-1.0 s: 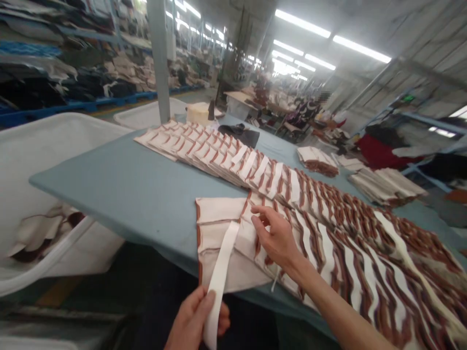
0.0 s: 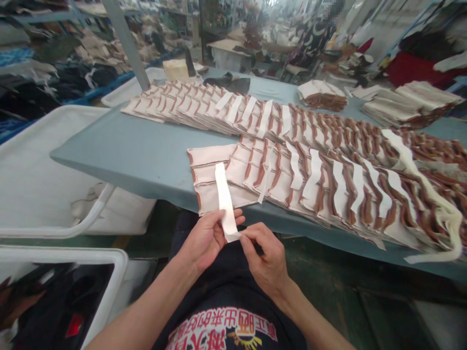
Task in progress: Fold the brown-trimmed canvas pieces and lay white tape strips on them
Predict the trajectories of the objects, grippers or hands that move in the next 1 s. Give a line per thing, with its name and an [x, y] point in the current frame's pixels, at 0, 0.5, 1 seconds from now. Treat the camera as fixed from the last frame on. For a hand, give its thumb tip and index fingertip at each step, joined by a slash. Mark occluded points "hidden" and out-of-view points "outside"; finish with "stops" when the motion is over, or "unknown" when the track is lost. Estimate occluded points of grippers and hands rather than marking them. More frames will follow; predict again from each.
bundle of white tape strips: [225, 202] [220, 195] [213, 188]
white tape strip: hidden [226, 224] [218, 212]
left hand: [226, 213]/[234, 209] [225, 208]/[226, 217] [213, 199]/[222, 202]
right hand: [245, 235]/[240, 243] [237, 221]/[236, 233] [226, 210]/[227, 217]

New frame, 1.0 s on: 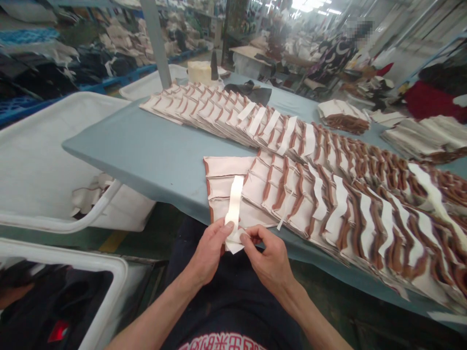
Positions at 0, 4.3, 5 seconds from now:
bundle of white tape strips: [234, 209] [225, 211] [245, 225]
white tape strip: [236, 236] [234, 107] [234, 107]
left hand: [235, 223]/[241, 225] [231, 215]/[236, 225] [243, 225]/[252, 219]
right hand: [244, 235]/[245, 242] [243, 160]/[238, 158] [264, 260]/[259, 261]

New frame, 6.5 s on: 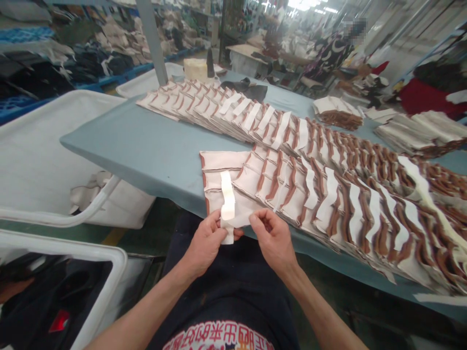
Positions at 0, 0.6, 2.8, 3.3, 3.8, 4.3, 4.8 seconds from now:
white tape strip: [240, 221] [243, 196] [225, 69] [212, 97] stops
left hand: [234, 233]/[240, 216] [230, 213]/[232, 235] unknown
right hand: [252, 216]/[252, 224] [253, 179]/[255, 187] [225, 47]/[226, 52] [204, 102]/[206, 106] [226, 135]/[223, 126] [247, 232]/[243, 224] [245, 236]/[241, 237]

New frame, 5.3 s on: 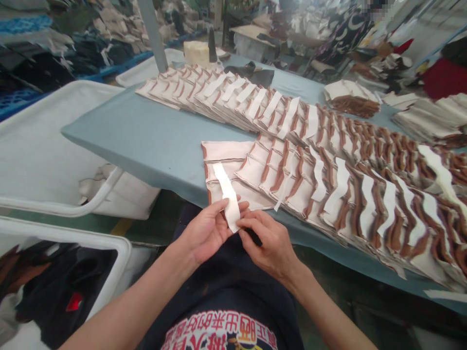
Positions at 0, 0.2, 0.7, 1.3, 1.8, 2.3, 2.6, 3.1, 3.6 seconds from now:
white tape strip: hidden hidden hidden [239, 218] [242, 208] [236, 203] [232, 209] [225, 216] [240, 200]
left hand: [227, 203]/[239, 199] [226, 201]/[237, 197] [226, 202]/[239, 201] [243, 212]/[245, 208] [236, 225]/[244, 211] [234, 209]/[242, 208] [238, 203]/[243, 212] [234, 204]/[236, 215] [236, 210]/[240, 219]
right hand: [243, 229]/[236, 228] [240, 229]/[234, 228] [239, 225]/[237, 233] [245, 216]/[243, 223] [253, 204]/[253, 214] [244, 196]/[244, 205] [238, 205]/[235, 211] [223, 226]/[223, 209] [240, 198]/[238, 205]

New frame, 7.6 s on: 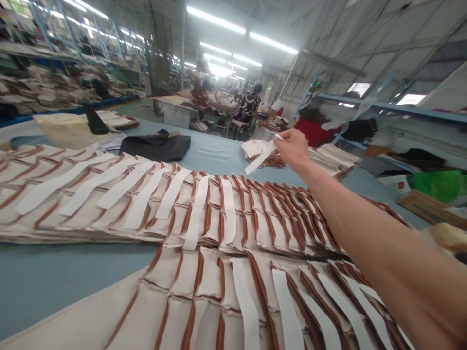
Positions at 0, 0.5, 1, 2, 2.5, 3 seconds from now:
white tape strip: [262, 157] [254, 195] [254, 209] stops
right hand: [276, 142]/[274, 142] [260, 207]/[258, 205] outside unknown

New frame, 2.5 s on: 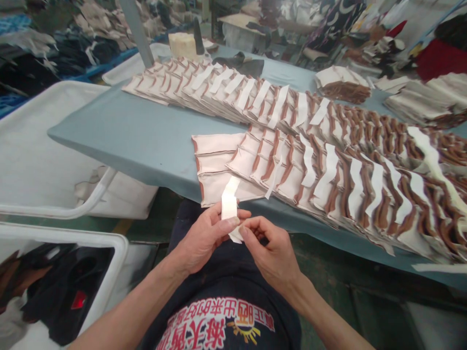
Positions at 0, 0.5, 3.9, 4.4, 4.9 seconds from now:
white tape strip: [236, 233] [240, 214] [389, 60] [351, 100] [347, 114]
left hand: [242, 219]/[245, 213] [234, 228]/[242, 208] unknown
right hand: [243, 228]/[242, 237] [249, 207]/[249, 216] [419, 38]/[412, 43] [355, 116]/[352, 113] [364, 157]/[360, 150]

